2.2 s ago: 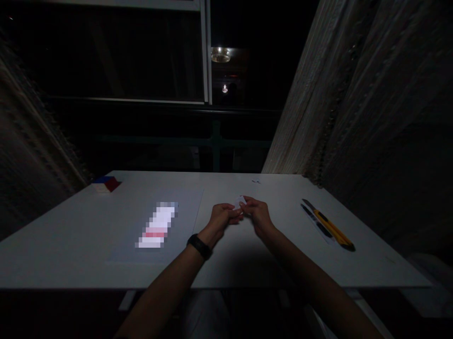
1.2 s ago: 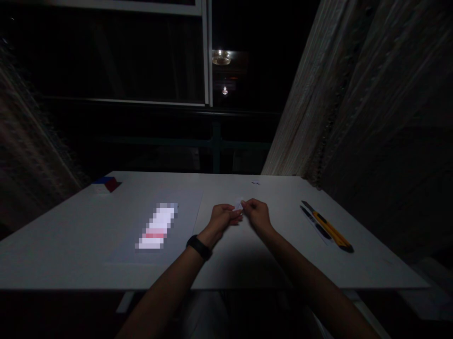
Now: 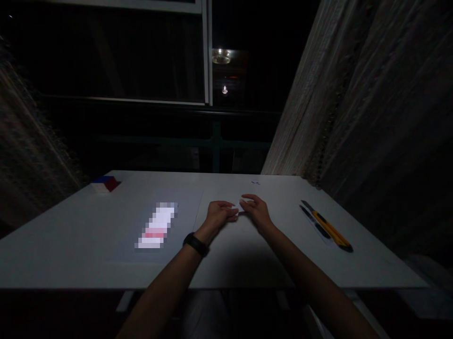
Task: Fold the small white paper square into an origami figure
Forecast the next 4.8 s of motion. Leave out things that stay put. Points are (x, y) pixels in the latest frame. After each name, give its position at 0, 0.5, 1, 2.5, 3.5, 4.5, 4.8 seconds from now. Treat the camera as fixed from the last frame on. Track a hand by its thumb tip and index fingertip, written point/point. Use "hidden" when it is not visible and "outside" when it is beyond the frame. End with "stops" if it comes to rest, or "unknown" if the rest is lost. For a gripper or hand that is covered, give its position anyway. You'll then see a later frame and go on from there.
small white folded paper: (240, 206) (241, 207) (242, 206) (237, 208) (235, 210) (232, 213) (232, 213)
left hand: (239, 211)/(234, 207) (241, 213)/(237, 207) (240, 205)/(237, 207) (233, 203)/(230, 211) (235, 202)/(229, 212) (233, 205)/(231, 203) (233, 206)/(231, 204)
right hand: (242, 202)/(242, 198) (240, 205)/(242, 199) (244, 201)/(246, 197) (234, 212)/(236, 205) (236, 209)/(239, 204) (236, 222)/(232, 210) (235, 219)/(232, 210)

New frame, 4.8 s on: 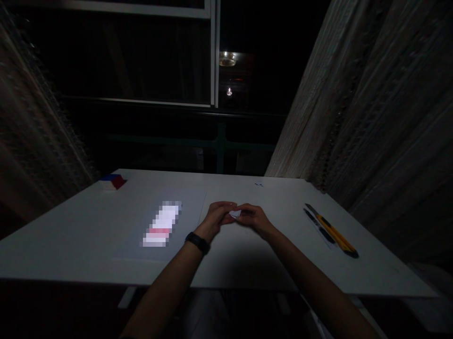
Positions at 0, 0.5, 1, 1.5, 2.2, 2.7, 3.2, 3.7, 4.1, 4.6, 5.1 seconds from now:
small white folded paper: (235, 214) (237, 211) (237, 208) (239, 208) (239, 207) stops
left hand: (236, 207)/(234, 204) (237, 208)/(234, 198) (238, 209)/(236, 198) (238, 210)/(238, 199) (237, 209)/(236, 198) (239, 205)/(237, 210) (240, 206)/(238, 213) (240, 211)/(240, 207) (244, 213)/(240, 210) (244, 212)/(239, 209) (244, 216)/(240, 213)
right hand: (238, 220)/(235, 211) (239, 219)/(238, 210) (239, 220)/(237, 213) (241, 218)/(238, 212) (240, 217)/(239, 211) (240, 214)/(240, 209) (241, 215)/(239, 211) (243, 212)/(241, 207) (243, 214)/(243, 210) (243, 213)/(244, 209) (243, 216)/(246, 213)

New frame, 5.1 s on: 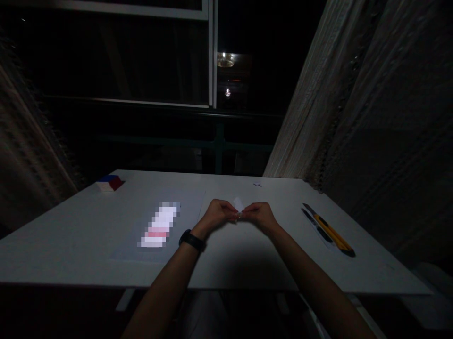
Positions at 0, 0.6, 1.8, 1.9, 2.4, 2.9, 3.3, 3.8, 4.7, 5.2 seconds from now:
left hand: (241, 216)/(237, 213) (242, 214)/(236, 212) (237, 206)/(236, 206) (238, 208)/(236, 208) (238, 210)/(237, 209) (238, 208)/(235, 203) (237, 204)/(233, 199) (239, 207)/(234, 198) (241, 218)/(238, 197) (240, 216)/(235, 198)
right hand: (240, 216)/(243, 213) (241, 214)/(243, 212) (240, 213)/(238, 209) (238, 215)/(237, 211) (238, 217)/(237, 213) (239, 217)/(237, 207) (238, 215)/(237, 213) (237, 212)/(237, 211) (239, 210)/(241, 211) (244, 205)/(241, 208)

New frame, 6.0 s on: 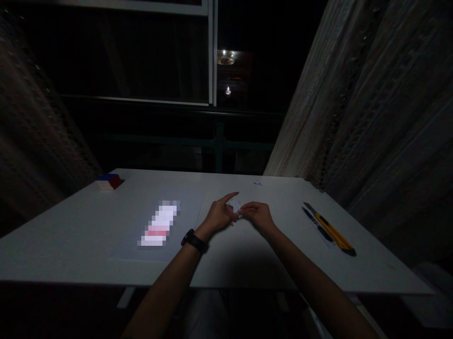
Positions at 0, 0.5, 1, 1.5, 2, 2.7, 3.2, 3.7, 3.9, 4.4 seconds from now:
small white folded paper: (236, 206) (237, 206) (239, 207) (238, 209) (238, 209) (238, 213) (239, 216) (238, 216) (240, 214) (243, 211)
left hand: (240, 218)/(237, 195) (241, 218)/(239, 196) (241, 213)/(238, 199) (239, 209)/(237, 201) (241, 212)/(239, 203) (240, 207)/(238, 203) (241, 209)/(239, 206) (239, 205)/(237, 204) (237, 202)/(237, 209) (242, 209)/(238, 215)
right hand: (239, 212)/(242, 210) (240, 210)/(249, 206) (241, 213)/(246, 206) (239, 217)/(244, 207) (236, 219)/(241, 208) (237, 221)/(239, 214) (236, 216)/(238, 221) unknown

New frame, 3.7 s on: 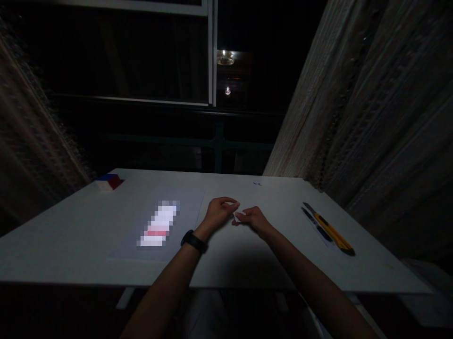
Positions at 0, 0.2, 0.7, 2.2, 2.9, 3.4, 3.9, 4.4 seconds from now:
small white folded paper: (238, 216) (240, 214) (242, 211) (237, 206) (241, 203) stops
left hand: (238, 205)/(237, 204) (236, 202)/(237, 209) (242, 209)/(238, 215) (237, 206)/(234, 214) (238, 211)/(237, 212) stops

